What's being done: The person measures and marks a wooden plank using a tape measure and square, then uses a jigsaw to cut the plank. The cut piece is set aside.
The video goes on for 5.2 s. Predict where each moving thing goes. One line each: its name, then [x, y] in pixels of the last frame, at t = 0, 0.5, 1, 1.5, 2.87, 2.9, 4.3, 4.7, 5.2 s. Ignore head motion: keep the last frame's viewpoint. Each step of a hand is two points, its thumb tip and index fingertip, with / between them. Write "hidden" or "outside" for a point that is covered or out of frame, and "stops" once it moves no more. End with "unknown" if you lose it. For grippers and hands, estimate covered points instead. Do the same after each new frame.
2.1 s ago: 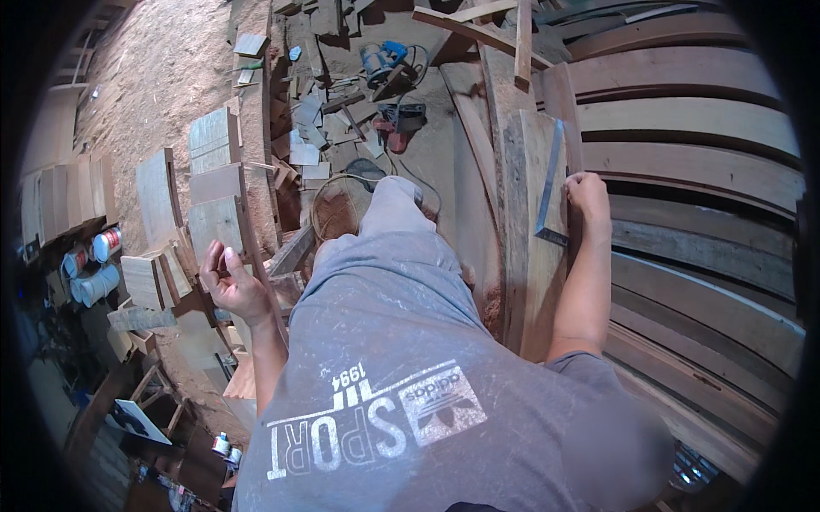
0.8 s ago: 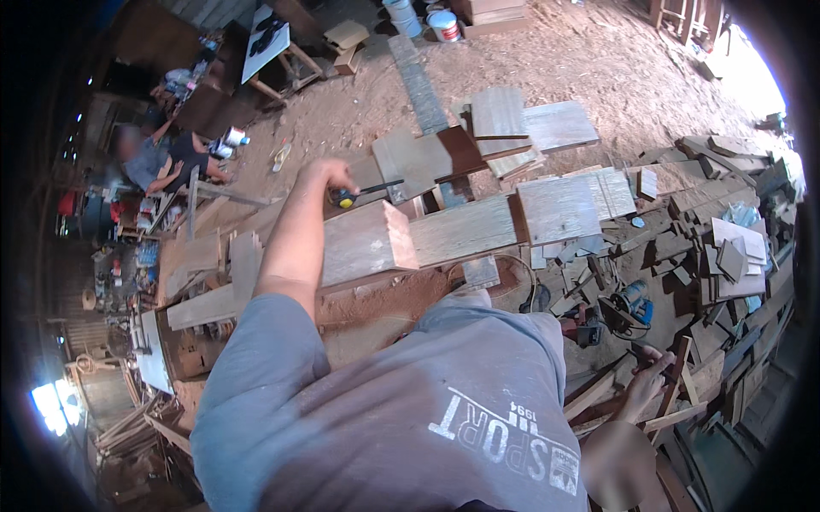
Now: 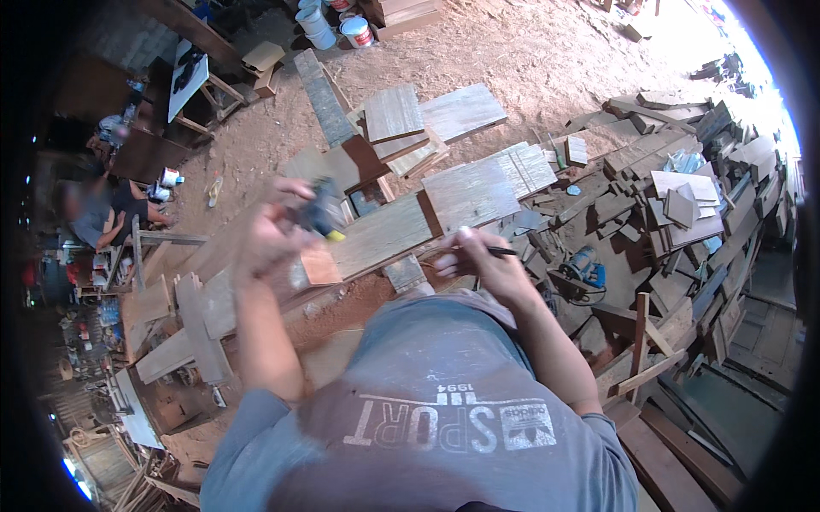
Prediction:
yellow and black tape measure: [323, 211] [511, 261] [529, 227] [527, 170] [490, 188] [490, 189] [508, 191] [506, 184] [504, 181]
black marking pen: [497, 251] [531, 246] [532, 185] [530, 139] [503, 159] [504, 159] [520, 164] [514, 164] [513, 163]
left hand: [317, 242]/[307, 197] [484, 262]/[474, 244] [445, 234]/[438, 231] [434, 199]/[425, 201] [446, 210]/[436, 204] [446, 210]/[436, 205] [450, 207]/[436, 202] [448, 205]/[429, 204] [446, 202]/[431, 211]
right hand: [467, 228]/[443, 246] [503, 235]/[499, 239] [533, 234]/[518, 214] [525, 170]/[523, 162] [494, 186]/[490, 173] [493, 187]/[489, 173] [512, 185]/[519, 182] [507, 180]/[512, 177] [504, 182]/[510, 175]

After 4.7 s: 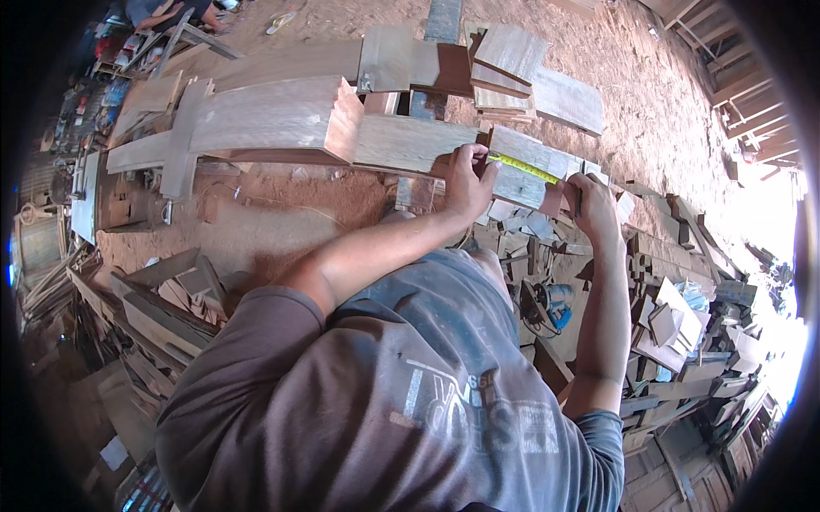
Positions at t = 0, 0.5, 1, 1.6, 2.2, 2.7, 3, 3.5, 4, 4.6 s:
yellow and black tape measure: [569, 188] [567, 186] [569, 191] [585, 205] [585, 205] [584, 206] [585, 205] [574, 202] [575, 209] [510, 378]
black marking pen: [580, 177] [580, 176] [584, 181] [579, 227] [563, 214] [563, 213] [563, 212] [597, 228] [561, 241] [485, 383]
left hand: [498, 164]/[482, 150] [498, 160]/[478, 158] [496, 158]/[477, 158] [497, 159]/[477, 157] [496, 160]/[477, 157] [497, 160]/[476, 157] [496, 160]/[476, 157] [496, 161]/[479, 155] [491, 156]/[487, 147] [520, 269]/[544, 253]
right hand: [564, 185]/[569, 186] [561, 184]/[569, 182] [558, 188]/[569, 179] [563, 191]/[555, 181] [535, 185]/[540, 187] [534, 185]/[540, 187] [534, 184]/[540, 187] [584, 197]/[585, 192] [561, 219]/[583, 191] [500, 364]/[518, 377]

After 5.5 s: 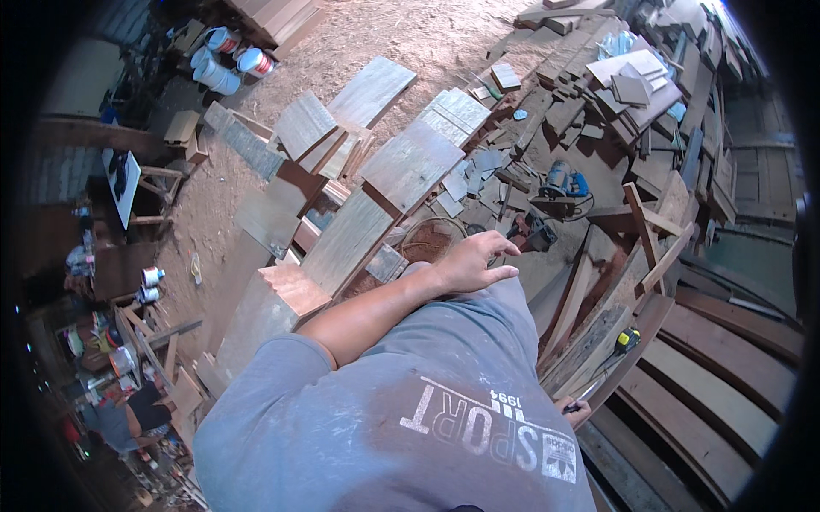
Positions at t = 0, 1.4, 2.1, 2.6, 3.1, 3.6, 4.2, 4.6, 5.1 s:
metal try square with black handle: [591, 389] [436, 150] [419, 160] [399, 164] [399, 163] [395, 161] [390, 155] [384, 149] [391, 151]
black marking pen: [571, 407] [518, 203] [506, 209] [476, 198] [510, 191] [483, 155] [462, 145] [433, 135] [463, 164]
left hand: [514, 274]/[515, 253] [331, 143]/[335, 162] [298, 185]/[309, 199] [435, 223]/[427, 187] [430, 217]/[427, 187] [433, 213]/[426, 185] stops
right hand: [572, 392]/[579, 399] [474, 182]/[469, 185] [460, 190]/[455, 194] [436, 192]/[436, 196] [470, 181]/[463, 180] [442, 154]/[432, 152] [430, 156]/[423, 153] [408, 146]/[404, 141] [444, 176]/[437, 172]

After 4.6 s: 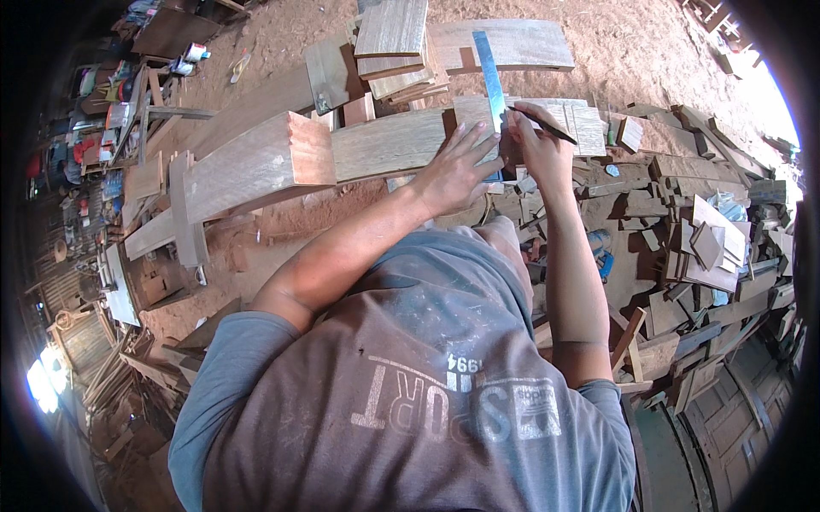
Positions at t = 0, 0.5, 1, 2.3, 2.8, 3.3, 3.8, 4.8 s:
metal try square with black handle: [493, 97] [499, 105] [475, 119] [257, 153] [266, 163] stops
black marking pen: [547, 127] [551, 174] [545, 249] hidden hidden hidden hidden hidden
left hand: [489, 188]/[502, 162] [491, 186]/[507, 159] [468, 171]/[461, 135] [276, 173]/[260, 157] [461, 172]/[460, 145] [479, 176]/[465, 152] [479, 172]/[463, 147] [484, 172]/[467, 149]
right hand: [518, 115]/[517, 108] [526, 168]/[523, 160] [522, 218]/[520, 209] [505, 402]/[505, 406] [542, 182]/[559, 148] [539, 170]/[544, 138] [544, 119]/[552, 112] [546, 112]/[551, 102]

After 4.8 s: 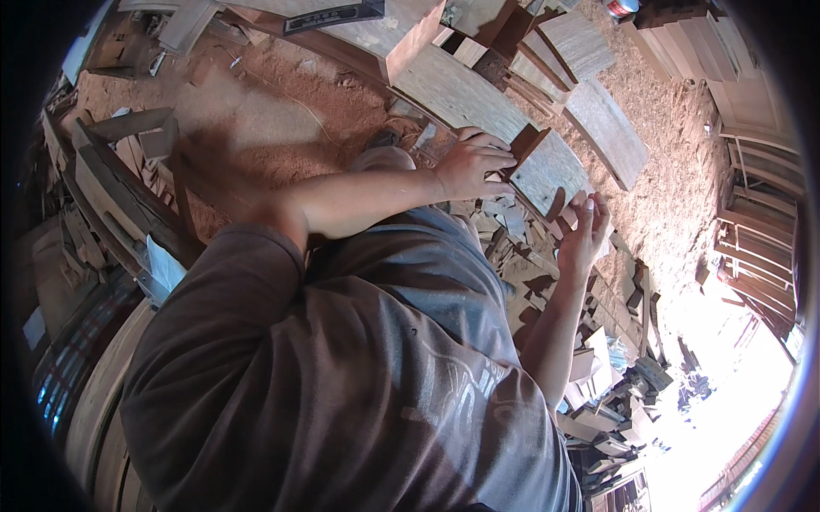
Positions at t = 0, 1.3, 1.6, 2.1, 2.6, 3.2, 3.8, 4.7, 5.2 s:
right hand: [591, 201]/[594, 194] [579, 204]/[589, 193] [570, 202]/[585, 191] [573, 201]/[585, 186] [574, 202]/[583, 185] [574, 200]/[582, 185] [572, 199]/[578, 184] [575, 228]/[588, 216] [542, 229]/[576, 217]

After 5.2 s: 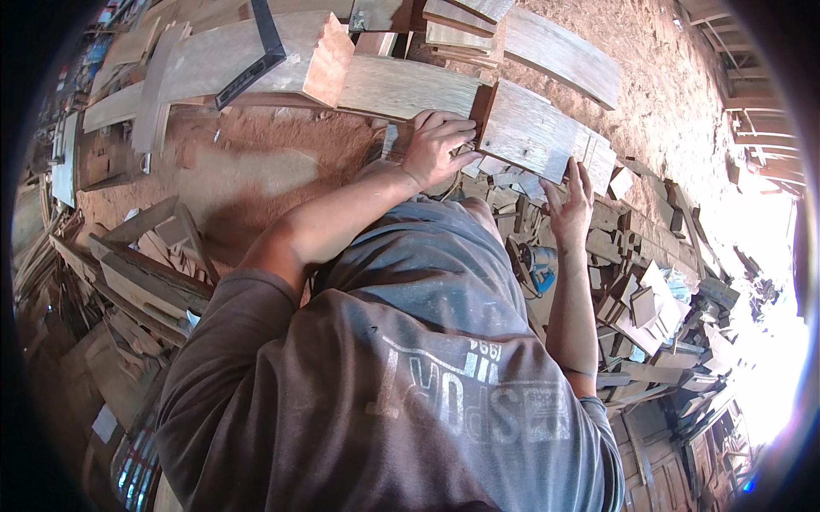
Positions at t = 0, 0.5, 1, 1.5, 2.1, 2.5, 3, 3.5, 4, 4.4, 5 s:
short wooden plank: [528, 132] [531, 132] [532, 133] [528, 131] [528, 133] [536, 136] [572, 160] [591, 165] [599, 166] stops
left hand: [477, 157]/[472, 136] [477, 157]/[475, 139] [481, 159]/[475, 141] [480, 134]/[480, 108] [504, 119]/[473, 103] [516, 125]/[487, 109] [551, 154]/[544, 127] [565, 162]/[574, 130] [573, 165]/[586, 142] [559, 184]/[587, 154] [550, 190]/[595, 154]
right hand: [543, 182]/[573, 157] [549, 182]/[573, 160] [552, 184]/[575, 161] [543, 184]/[572, 159] [550, 182]/[549, 179] [559, 177]/[549, 176] [587, 197]/[581, 189] [605, 197]/[597, 190] [611, 198]/[602, 190] stops

